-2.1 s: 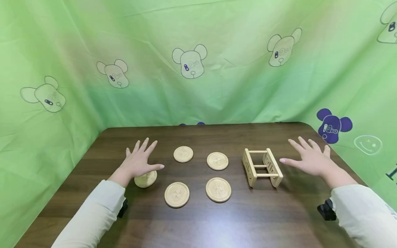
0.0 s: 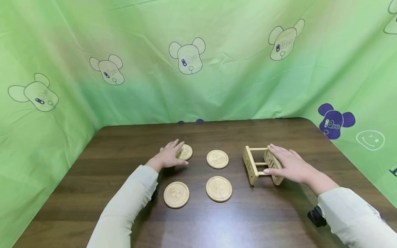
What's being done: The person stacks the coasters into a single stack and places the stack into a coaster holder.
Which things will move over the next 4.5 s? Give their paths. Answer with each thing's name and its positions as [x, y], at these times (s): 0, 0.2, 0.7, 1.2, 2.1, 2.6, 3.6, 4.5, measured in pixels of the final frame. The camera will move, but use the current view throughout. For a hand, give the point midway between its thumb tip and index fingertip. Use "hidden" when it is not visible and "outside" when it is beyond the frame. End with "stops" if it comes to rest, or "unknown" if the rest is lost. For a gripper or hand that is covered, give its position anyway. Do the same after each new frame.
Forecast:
round wooden coaster: [183, 152] [183, 152] [183, 152] [183, 152] [185, 155] [187, 159] [191, 167] [192, 168]
left hand: [196, 152] [197, 151] [197, 151] [196, 152] [197, 156] [199, 160] [202, 167] [206, 161]

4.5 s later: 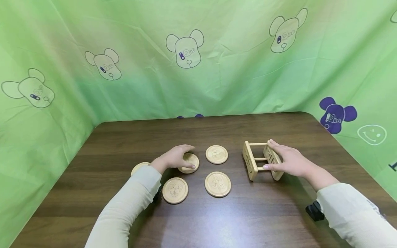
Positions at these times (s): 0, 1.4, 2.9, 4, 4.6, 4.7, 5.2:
round wooden coaster: [216, 154] [218, 155] [213, 154] hidden [189, 161] stops
left hand: [205, 157] [230, 154] [224, 155] unknown

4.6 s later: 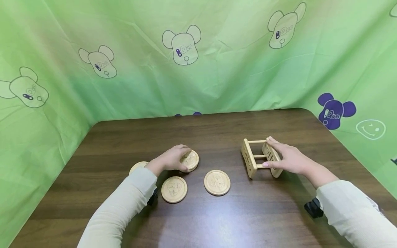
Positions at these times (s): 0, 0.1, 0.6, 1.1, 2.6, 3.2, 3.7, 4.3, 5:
round wooden coaster: [140, 169] [140, 169] [140, 169] [140, 169] [140, 169] [143, 172] [143, 172] [147, 169] [162, 163]
left hand: [201, 160] [200, 160] [200, 160] [197, 158] [165, 169] [157, 172] [156, 173] [160, 170] [176, 164]

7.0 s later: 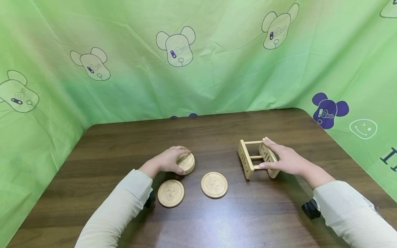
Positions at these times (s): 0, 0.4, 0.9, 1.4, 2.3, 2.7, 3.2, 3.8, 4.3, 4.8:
left hand: [198, 162] [198, 162] [196, 161] [188, 171] [182, 189] [183, 194] [186, 194] [185, 194] [186, 194] [187, 188]

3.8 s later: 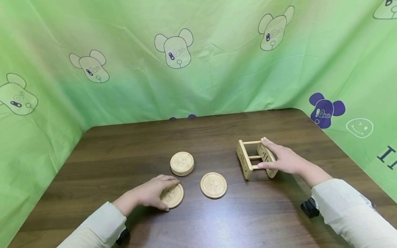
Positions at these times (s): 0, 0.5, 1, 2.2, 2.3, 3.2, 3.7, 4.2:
round wooden coaster: [171, 195] [171, 195] [173, 189] [177, 159] [178, 159] [181, 158] stops
left hand: [185, 194] [185, 194] [186, 188] [190, 158] [191, 158] [193, 157] stops

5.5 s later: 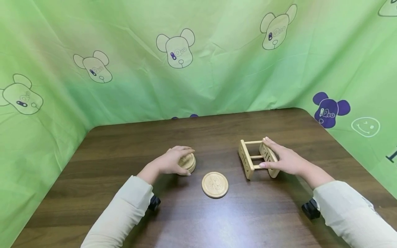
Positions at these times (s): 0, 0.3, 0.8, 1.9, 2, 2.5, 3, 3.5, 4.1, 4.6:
round wooden coaster: [215, 185] [215, 185] [215, 185] [215, 185] [215, 185] [215, 185] [215, 185] [215, 186] [213, 176] [208, 168]
left hand: [203, 162] [209, 166] [216, 173] [229, 184] [229, 185] [228, 186] [228, 186] [227, 186] [225, 176] [219, 168]

